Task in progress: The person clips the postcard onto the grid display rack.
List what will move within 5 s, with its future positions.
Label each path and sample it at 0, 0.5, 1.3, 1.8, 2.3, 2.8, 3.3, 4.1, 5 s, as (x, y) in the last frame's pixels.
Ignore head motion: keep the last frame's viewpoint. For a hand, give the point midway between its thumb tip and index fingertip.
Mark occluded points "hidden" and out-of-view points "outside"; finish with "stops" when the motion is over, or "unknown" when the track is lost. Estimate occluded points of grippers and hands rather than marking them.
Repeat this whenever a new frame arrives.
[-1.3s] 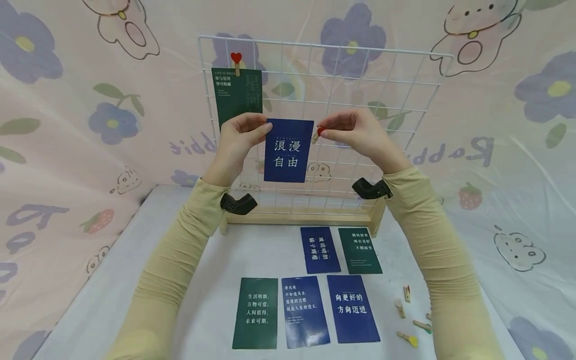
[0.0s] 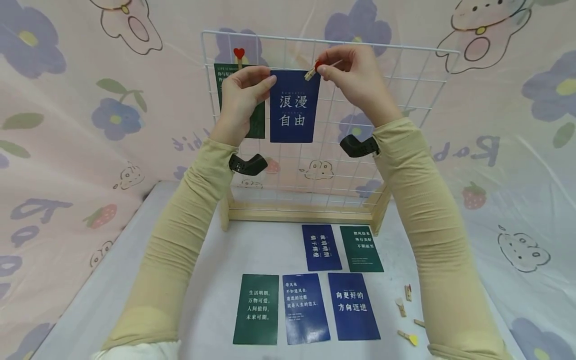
red heart clothespin: (314, 70) (309, 57) (304, 64) stops
left hand: (275, 73) (275, 70) (278, 70) (278, 69) (274, 69) (270, 74) (268, 96) (274, 159) (281, 210)
right hand: (320, 64) (314, 49) (309, 54) (307, 54) (317, 50) (325, 76) (332, 95) (358, 156) (391, 209)

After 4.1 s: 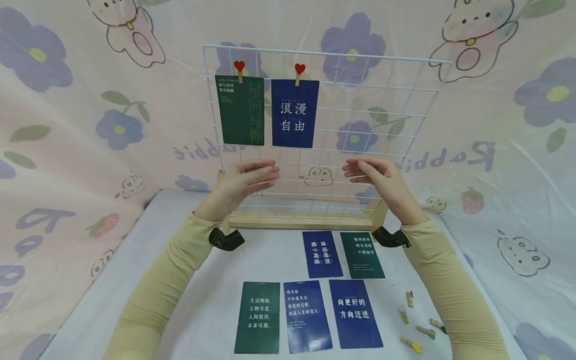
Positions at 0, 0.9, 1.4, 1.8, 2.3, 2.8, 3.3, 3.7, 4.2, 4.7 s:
left hand: (274, 166) (281, 216) (285, 235) (291, 242) (299, 238) (305, 237) stops
right hand: (355, 162) (389, 213) (397, 235) (397, 250) (405, 261) (414, 266) (414, 269) (413, 270) (422, 272) (422, 281)

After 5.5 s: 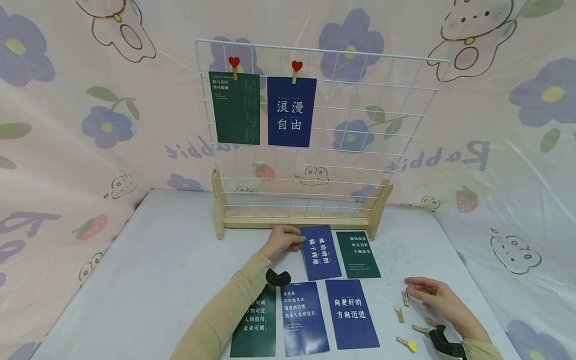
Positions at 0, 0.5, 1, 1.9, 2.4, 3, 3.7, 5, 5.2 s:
blue postcard with sideways text: (320, 252) (315, 248) (314, 248) (317, 249) (316, 250) (314, 247) (315, 245) (311, 235) (312, 230)
red heart clothespin: (405, 298) (405, 298) (405, 298) (403, 296) (402, 295) (403, 292) (405, 283) (390, 247) (387, 238)
left hand: (306, 238) (301, 233) (301, 233) (303, 234) (302, 235) (299, 232) (302, 228) (298, 217) (298, 213)
right hand: (410, 287) (410, 291) (409, 293) (408, 293) (407, 292) (410, 290) (412, 280) (394, 242) (390, 234)

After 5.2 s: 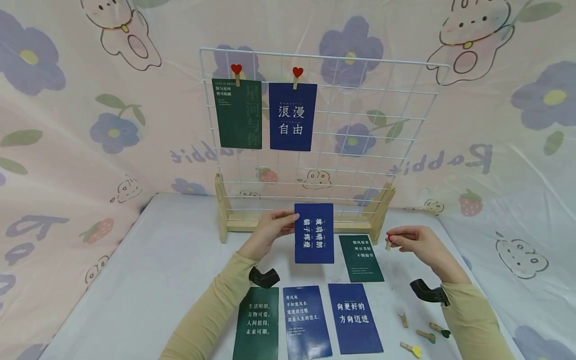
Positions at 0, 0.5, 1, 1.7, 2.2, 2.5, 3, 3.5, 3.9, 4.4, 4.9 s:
blue postcard with sideways text: (314, 233) (314, 220) (321, 203) (327, 182) (332, 165) (334, 156) (336, 140) (339, 130) (340, 125) (339, 121) (338, 121)
red heart clothespin: (389, 241) (386, 218) (378, 196) (360, 164) (359, 146) (360, 137) (361, 127) (367, 104) (362, 94) (362, 85) (360, 81)
left hand: (300, 216) (300, 202) (307, 184) (312, 162) (318, 146) (320, 136) (321, 120) (324, 108) (326, 103) (326, 99) (324, 98)
right hand: (393, 237) (391, 215) (382, 192) (365, 158) (365, 138) (365, 130) (371, 122) (377, 98) (372, 86) (372, 75) (369, 73)

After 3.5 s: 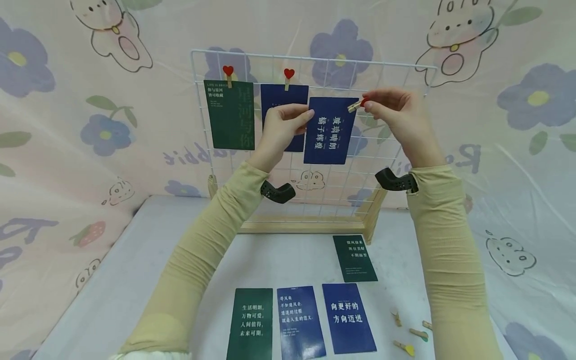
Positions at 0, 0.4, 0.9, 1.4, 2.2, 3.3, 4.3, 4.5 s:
blue postcard with sideways text: (330, 131) (331, 126) (331, 122) stops
red heart clothespin: (357, 105) (352, 95) (352, 86) (351, 82) (344, 83) stops
left hand: (315, 109) (317, 104) (317, 101) (315, 99) (314, 96) (316, 100) (304, 128) (297, 143)
right hand: (367, 100) (361, 88) (361, 77) (359, 75) (351, 74) (358, 88) (357, 146) (360, 155)

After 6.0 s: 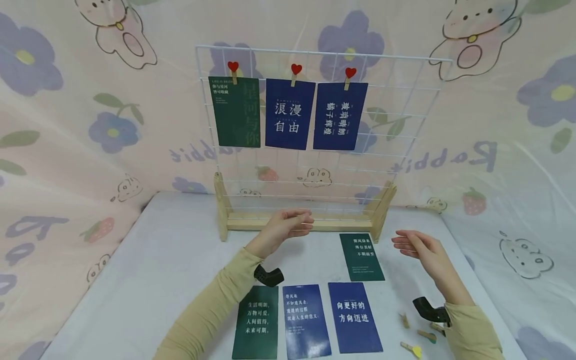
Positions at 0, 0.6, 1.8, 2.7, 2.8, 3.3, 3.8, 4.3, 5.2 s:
left hand: (312, 216) (317, 225) (330, 240) (339, 240) (341, 241) (343, 242) (352, 247) (357, 249) (346, 248)
right hand: (406, 234) (414, 255) (423, 285) (419, 294) (418, 294) (416, 294) (414, 297) (408, 303) (402, 312)

